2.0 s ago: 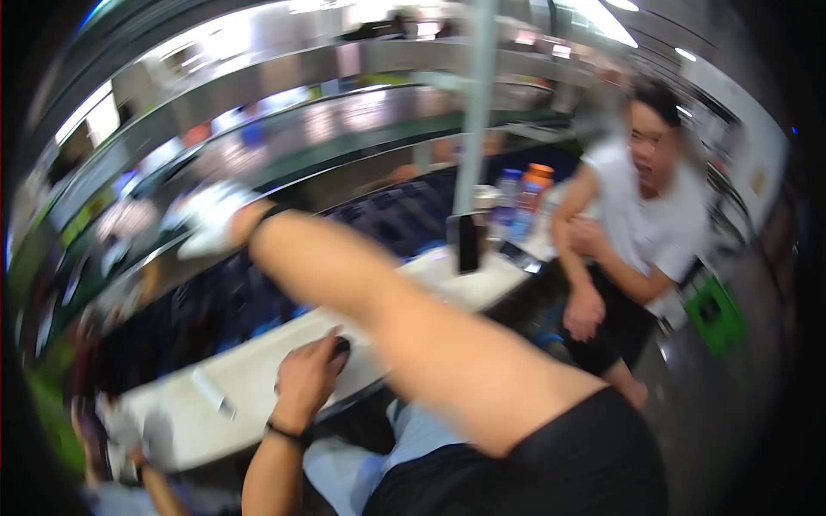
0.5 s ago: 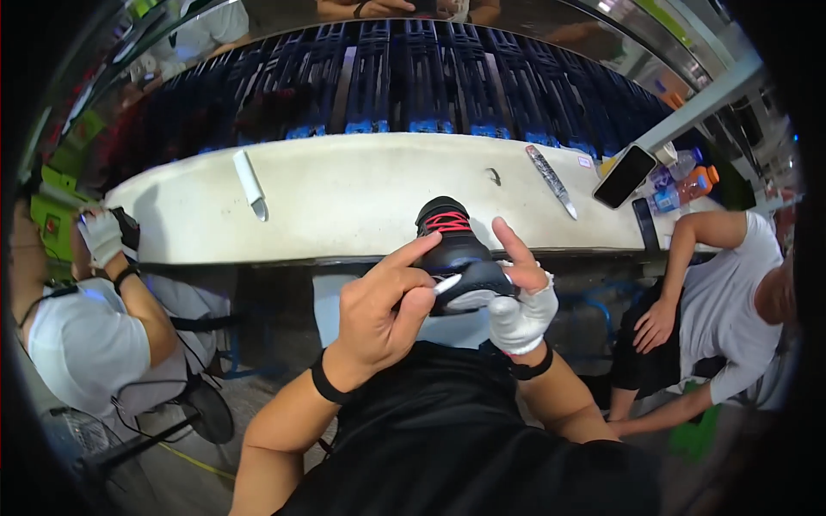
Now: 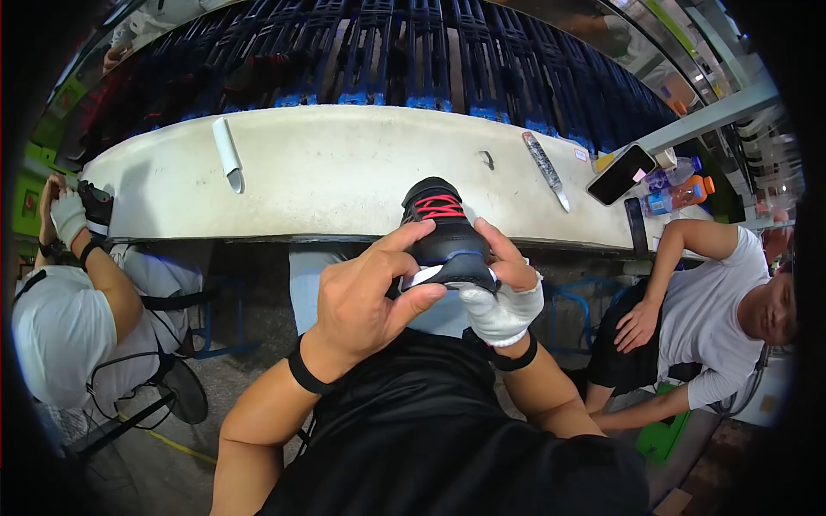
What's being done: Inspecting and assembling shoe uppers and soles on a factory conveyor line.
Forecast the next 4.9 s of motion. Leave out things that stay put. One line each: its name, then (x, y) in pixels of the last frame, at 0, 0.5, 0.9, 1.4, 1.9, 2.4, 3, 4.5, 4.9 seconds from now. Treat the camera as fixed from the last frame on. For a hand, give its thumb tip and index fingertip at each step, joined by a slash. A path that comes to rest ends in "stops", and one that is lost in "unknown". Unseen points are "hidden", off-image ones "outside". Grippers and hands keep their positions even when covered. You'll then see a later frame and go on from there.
black shoe upper with red laces: (440, 226) (421, 222) (380, 225) (389, 234) (468, 240) (468, 244) (375, 194) (383, 239) (352, 219)
white and black shoe sole: (454, 273) (420, 265) (376, 263) (390, 271) (483, 280) (471, 285) (421, 189) (382, 292) (382, 242)
left hand: (443, 289)/(406, 270) (407, 273)/(371, 252) (390, 291)/(370, 201) (382, 287)/(378, 228) (447, 284)/(444, 265) (445, 287)/(434, 250) (370, 236)/(378, 159) (363, 314)/(358, 224) (344, 260)/(295, 195)
right hand: (449, 293)/(480, 270) (423, 276)/(457, 266) (389, 279)/(414, 257) (413, 267)/(436, 240) (454, 310)/(496, 241) (458, 303)/(494, 262) (391, 249)/(402, 120) (405, 255)/(417, 200) (376, 256)/(390, 200)

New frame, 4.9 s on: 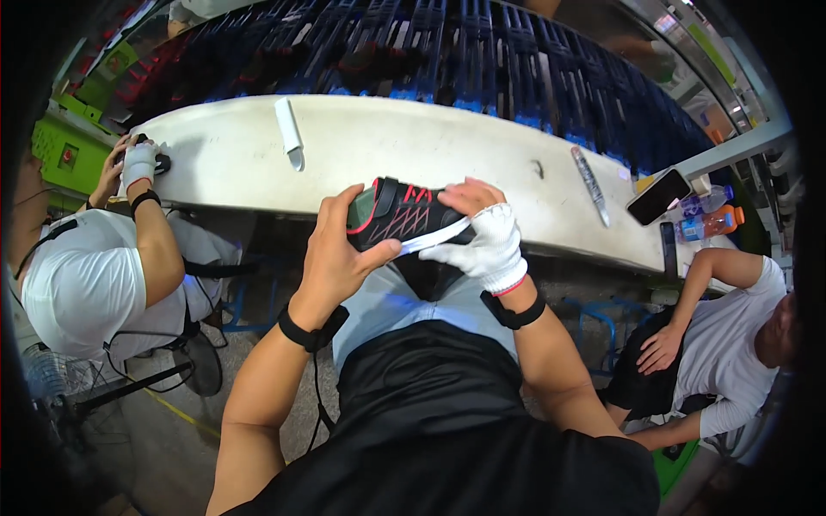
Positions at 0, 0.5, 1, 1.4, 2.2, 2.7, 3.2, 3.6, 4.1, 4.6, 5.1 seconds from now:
black shoe upper with red laces: (407, 214) (493, 171) hidden hidden hidden hidden hidden hidden hidden hidden hidden
white and black shoe sole: (432, 239) (508, 243) hidden hidden hidden hidden hidden hidden hidden hidden hidden
black shoe upper with red laces: (378, 64) (378, 64) (378, 64) (402, 73) (403, 162) (471, 218) (478, 201) (474, 207) (469, 208) (440, 209) (391, 221)
white and black shoe sole: hidden outside outside outside outside outside (493, 255) (483, 252) (484, 248) (443, 240) (392, 248)
left hand: (394, 252)/(354, 186) (431, 233)/(379, 142) (455, 104)/(455, 72) (395, 92)/(393, 64) (468, 204)/(481, 172) (493, 231)/(517, 196) (456, 246)/(445, 224) (469, 265)/(439, 245) (482, 264)/(447, 250) (441, 275)/(430, 172) (361, 259)/(350, 205)
right hand: (425, 252)/(444, 200) (510, 231)/(596, 191) outside outside outside (537, 53)/(580, 28) (516, 265)/(509, 239) (477, 272)/(499, 251) (497, 268)/(521, 250) (429, 257)/(466, 242) (425, 262)/(446, 246)

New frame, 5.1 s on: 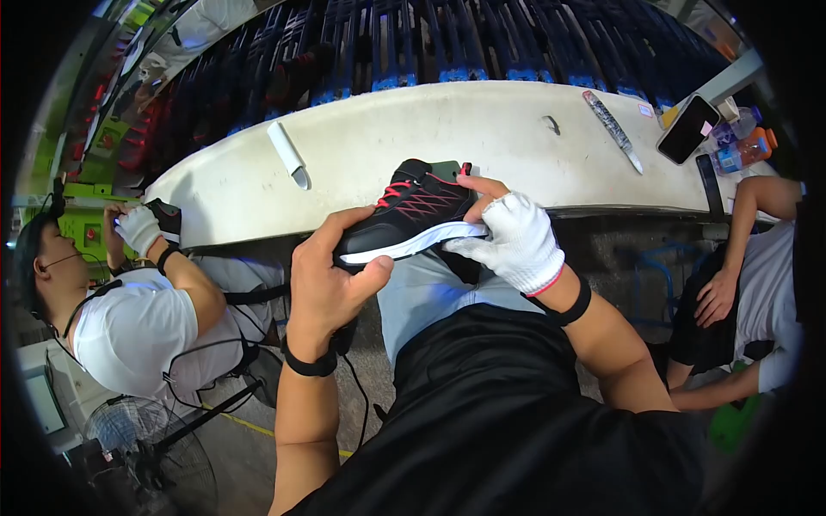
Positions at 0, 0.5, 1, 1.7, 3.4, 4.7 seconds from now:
black shoe upper with red laces: (410, 213) (428, 218) (506, 199) (502, 217) (524, 172) (491, 146)
white and black shoe sole: (416, 243) (430, 252) (527, 234) (509, 271) (537, 158) (501, 201)
left hand: (387, 260)/(364, 207) (425, 276)/(387, 214) (521, 249)/(505, 218) (503, 268)/(484, 239) (502, 199)/(492, 145) (446, 277)/(417, 203)
right hand: (457, 246)/(476, 223) (469, 247)/(482, 217) (510, 270)/(546, 188) (510, 283)/(525, 248) (564, 83)/(494, 53) (509, 213)/(541, 137)

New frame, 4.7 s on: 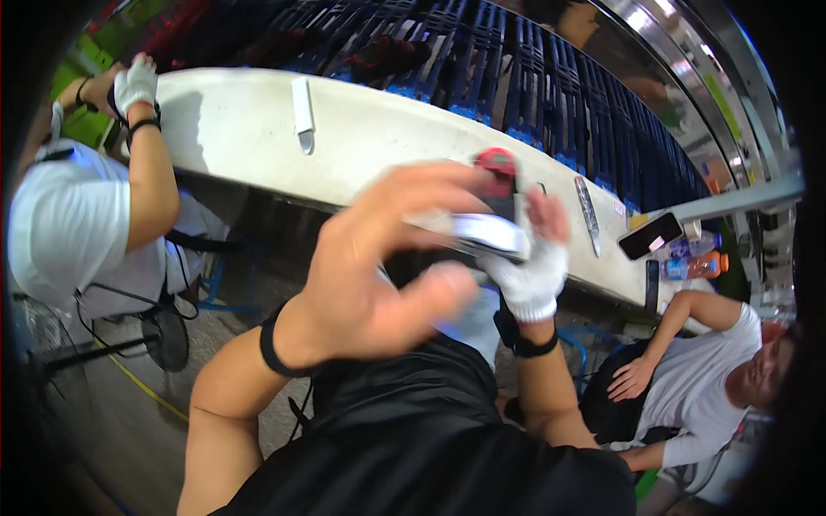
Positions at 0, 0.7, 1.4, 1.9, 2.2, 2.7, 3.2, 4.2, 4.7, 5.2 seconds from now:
black shoe upper with red laces: (493, 187) (548, 211) hidden hidden hidden hidden hidden hidden hidden hidden
white and black shoe sole: (488, 235) (536, 238) hidden hidden hidden hidden hidden hidden hidden hidden
black shoe upper with red laces: (385, 55) (385, 55) (385, 55) (386, 52) (407, 56) (400, 156) (523, 204) (466, 201) (484, 220) (472, 217)
white and black shoe sole: hidden hidden outside outside outside outside outside (543, 245) (482, 267) (471, 264)
right hand: (482, 249)/(534, 196) (552, 248)/(616, 217) unknown

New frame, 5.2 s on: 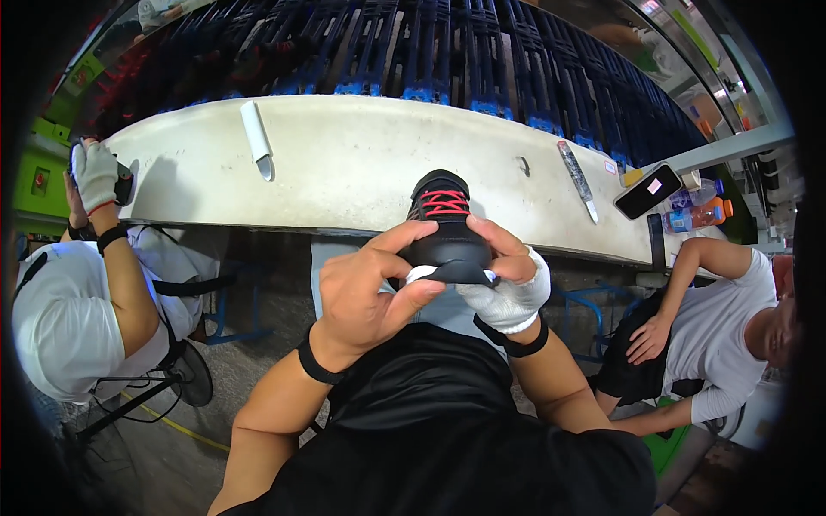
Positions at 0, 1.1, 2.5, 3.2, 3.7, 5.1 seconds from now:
black shoe upper with red laces: (444, 222) (362, 231) (463, 250) (392, 213) (402, 178) (439, 173)
white and black shoe sole: (452, 273) (365, 260) (478, 291) (440, 212) (444, 157) (475, 170)
left hand: (448, 283)/(404, 271) (344, 278)/(315, 221) (468, 288)/(449, 274) (397, 238)/(399, 167) (413, 208)/(397, 138) (447, 207)/(405, 159)
right hand: (443, 281)/(485, 266) (403, 257)/(422, 241) (467, 311)/(502, 262) (435, 240)/(446, 138) (420, 151)/(434, 110) (488, 124)/(478, 116)

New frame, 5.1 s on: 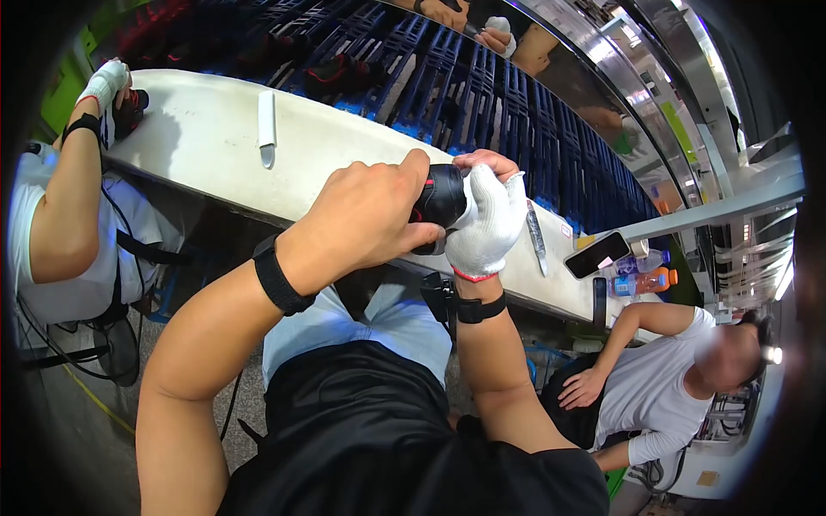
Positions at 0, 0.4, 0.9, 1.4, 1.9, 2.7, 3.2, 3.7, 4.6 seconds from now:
black shoe upper with red laces: (439, 196) (414, 190) (405, 179) (472, 200) (501, 252) (371, 229) (371, 241) (611, 182) hidden
white and black shoe sole: (467, 200) (444, 171) (452, 184) (499, 196) (446, 221) (368, 260) (391, 268) (602, 307) hidden
black shoe upper with red laces: (342, 75) (342, 75) (342, 75) (342, 75) (342, 75) (342, 75) (342, 75) (342, 75) (400, 80)
left hand: (430, 231)/(407, 181) (417, 220)/(383, 175) (406, 207)/(391, 146) (468, 232)/(461, 174) (484, 266)/(497, 223) (348, 278)/(349, 209) (355, 272)/(334, 205) (374, 198)/(363, 131) (388, 114)/(386, 84)
right hand: (483, 169)/(476, 161) (464, 156)/(453, 132) (501, 158)/(486, 139) (527, 186)/(495, 152) (526, 217)/(517, 174) (392, 263)/(414, 216) (383, 280)/(408, 237) (677, 298)/(672, 215) outside

